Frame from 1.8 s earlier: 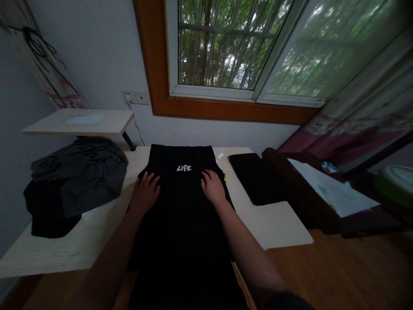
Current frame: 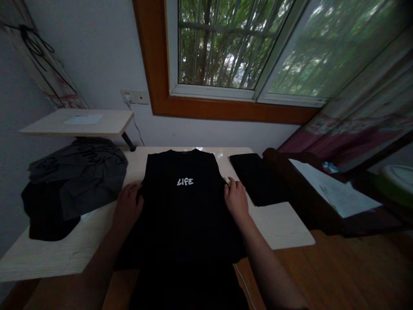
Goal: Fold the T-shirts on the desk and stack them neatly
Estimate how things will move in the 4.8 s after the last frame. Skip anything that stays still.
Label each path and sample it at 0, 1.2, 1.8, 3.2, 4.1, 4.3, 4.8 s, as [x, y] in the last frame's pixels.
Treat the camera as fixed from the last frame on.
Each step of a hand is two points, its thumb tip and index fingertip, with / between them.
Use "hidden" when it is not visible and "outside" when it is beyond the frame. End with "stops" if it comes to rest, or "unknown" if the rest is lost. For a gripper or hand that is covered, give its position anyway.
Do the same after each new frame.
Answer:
black printed sleeveless T-shirt: [184, 214] [186, 215] [187, 217] [188, 215] [183, 217] [173, 217] [174, 220]
left hand: [141, 196]/[143, 185] [148, 194]/[152, 182] [151, 187]/[152, 178] [159, 169]/[160, 158] [152, 199]/[160, 190] [152, 198]/[159, 190] [152, 194]/[155, 189]
right hand: [228, 186]/[229, 178] [227, 186]/[229, 181] [224, 183]/[225, 175] [219, 173]/[221, 165] [204, 177]/[197, 169] [171, 177]/[167, 169] [182, 175]/[178, 174]

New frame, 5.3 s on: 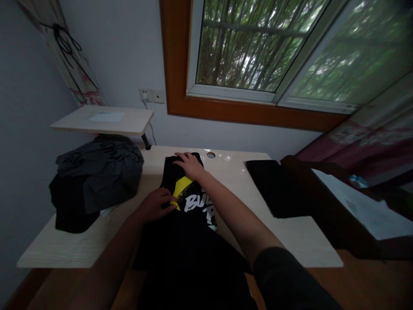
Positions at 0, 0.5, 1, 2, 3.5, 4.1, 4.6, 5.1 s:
black printed sleeveless T-shirt: [187, 224] [186, 222] [181, 219] [177, 216] [215, 231] stops
left hand: [176, 206]/[178, 201] [172, 200]/[174, 201] [160, 187]/[162, 193] [157, 186]/[157, 182] [190, 181]/[192, 175] [194, 169]/[190, 162] [194, 167]/[192, 156] [193, 168]/[193, 156]
right hand: [184, 166]/[173, 163] [182, 161]/[177, 159] [173, 152]/[170, 148] [170, 158]/[167, 153] [232, 199]/[230, 189] [208, 221]/[204, 219] [213, 219]/[205, 216] [200, 225]/[191, 219]

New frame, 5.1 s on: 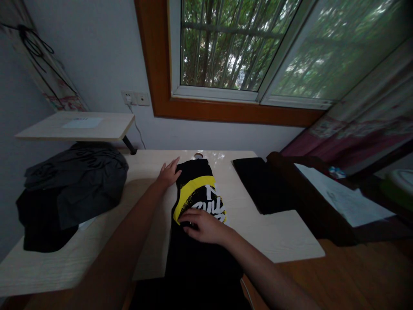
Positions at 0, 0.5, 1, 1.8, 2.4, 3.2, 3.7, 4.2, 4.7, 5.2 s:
black printed sleeveless T-shirt: [200, 234] [200, 232] [200, 230] [200, 229] [201, 228] [199, 222] [196, 206] [195, 195] [196, 194] [197, 184]
left hand: [180, 171]/[179, 158] [180, 167]/[182, 159] [179, 171]/[184, 167] unknown
right hand: [185, 230]/[177, 224] [190, 214]/[184, 202] [190, 200]/[186, 189] [197, 168]/[196, 161] [216, 191]/[214, 181] [215, 192]/[209, 188] [210, 176]/[206, 170] [209, 169]/[207, 164] [212, 183]/[210, 176] [210, 169]/[210, 164]

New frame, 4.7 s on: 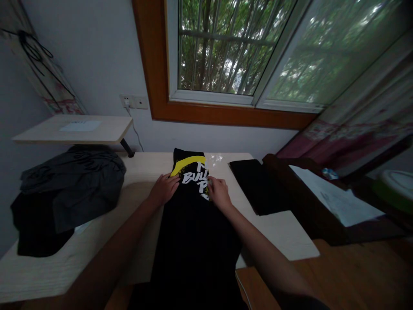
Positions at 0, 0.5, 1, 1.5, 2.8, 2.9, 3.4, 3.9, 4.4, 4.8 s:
black printed sleeveless T-shirt: [193, 196] [194, 186] [194, 187] [195, 189] [193, 193] stops
left hand: [178, 184]/[181, 179] [179, 171]/[181, 168] [178, 178]/[181, 172] [175, 203]/[181, 196] [175, 240]/[174, 234] [174, 245]/[173, 240] [170, 217]/[173, 214] [177, 182]/[173, 172] [170, 181]/[172, 173] [171, 168]/[169, 160]
right hand: [209, 185]/[208, 178] [207, 171]/[207, 166] [217, 192]/[217, 194] [225, 212]/[223, 209] [220, 250]/[213, 250] [225, 251]/[217, 251] [220, 227]/[216, 230] [201, 200]/[197, 193] [199, 208]/[195, 196] [200, 209]/[195, 197]

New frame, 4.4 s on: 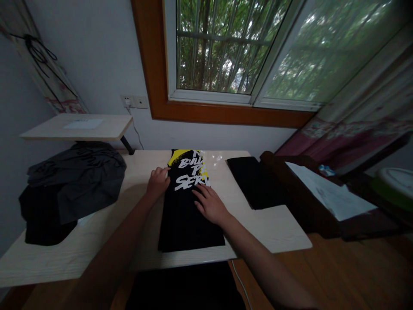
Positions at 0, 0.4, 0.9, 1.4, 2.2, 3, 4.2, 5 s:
left hand: [168, 177]/[170, 170] [170, 165]/[168, 157] [169, 164]/[168, 157] [171, 189]/[169, 180] [171, 209]/[177, 204] [161, 231]/[170, 225] [163, 239]/[169, 241] [169, 213]/[174, 214]
right hand: [196, 202]/[193, 191] [197, 203]/[192, 192] [199, 215]/[193, 201] [199, 215]/[193, 201] [200, 224]/[193, 207] [200, 223]/[194, 208] [202, 222]/[197, 207] [206, 204]/[200, 199]

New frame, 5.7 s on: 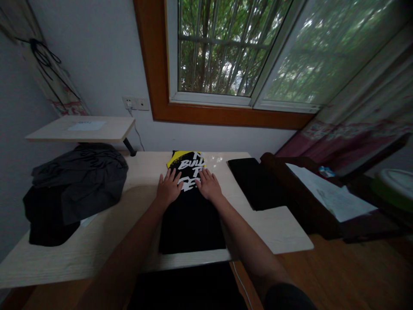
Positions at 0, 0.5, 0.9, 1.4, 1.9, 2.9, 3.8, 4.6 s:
black printed sleeveless T-shirt: [190, 189] [190, 189] [190, 189] [190, 190] [191, 189] [188, 208] stops
left hand: [182, 183]/[181, 172] [170, 183]/[168, 174] [167, 185]/[169, 175] [165, 200]/[169, 187] [164, 205]/[172, 204] [163, 232]/[166, 238] [167, 179]/[166, 177] [162, 178]/[164, 169]
right hand: [196, 181]/[199, 171] [199, 182]/[203, 172] [203, 187]/[204, 177] [215, 195]/[207, 187] [213, 195]/[209, 192] [209, 205]/[211, 211] stops

